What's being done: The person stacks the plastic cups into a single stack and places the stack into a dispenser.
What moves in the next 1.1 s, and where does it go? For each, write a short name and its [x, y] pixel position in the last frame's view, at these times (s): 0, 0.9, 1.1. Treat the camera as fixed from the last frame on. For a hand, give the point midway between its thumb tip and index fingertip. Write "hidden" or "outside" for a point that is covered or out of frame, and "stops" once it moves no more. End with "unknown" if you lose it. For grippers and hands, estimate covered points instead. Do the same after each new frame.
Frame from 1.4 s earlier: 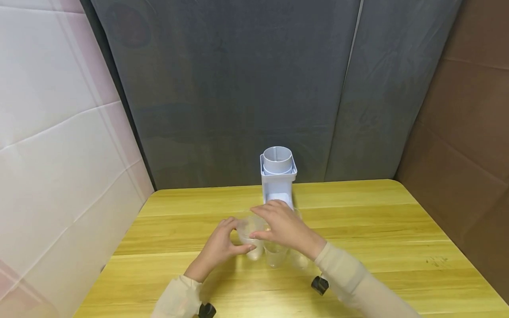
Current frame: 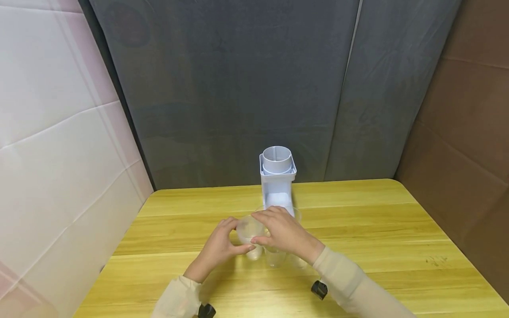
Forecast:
right hand: [241, 226] [266, 212] [272, 210]

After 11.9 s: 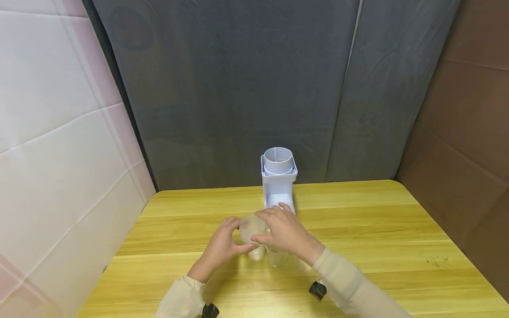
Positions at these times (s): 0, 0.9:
right hand: [242, 226] [250, 216]

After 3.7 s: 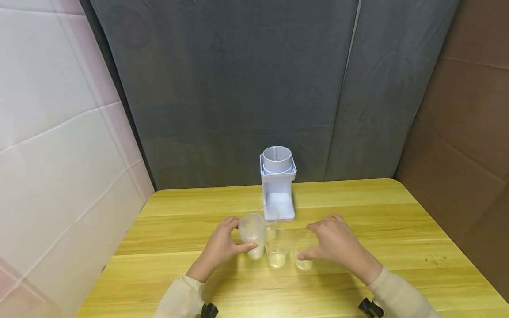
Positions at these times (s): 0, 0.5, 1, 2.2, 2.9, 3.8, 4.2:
clear plastic cup: [305, 249] [304, 249] [306, 247] [306, 222] [304, 219] [301, 210] [299, 207]
right hand: [292, 242] [293, 244] [294, 242] [295, 216] [291, 213] [289, 204] [287, 200]

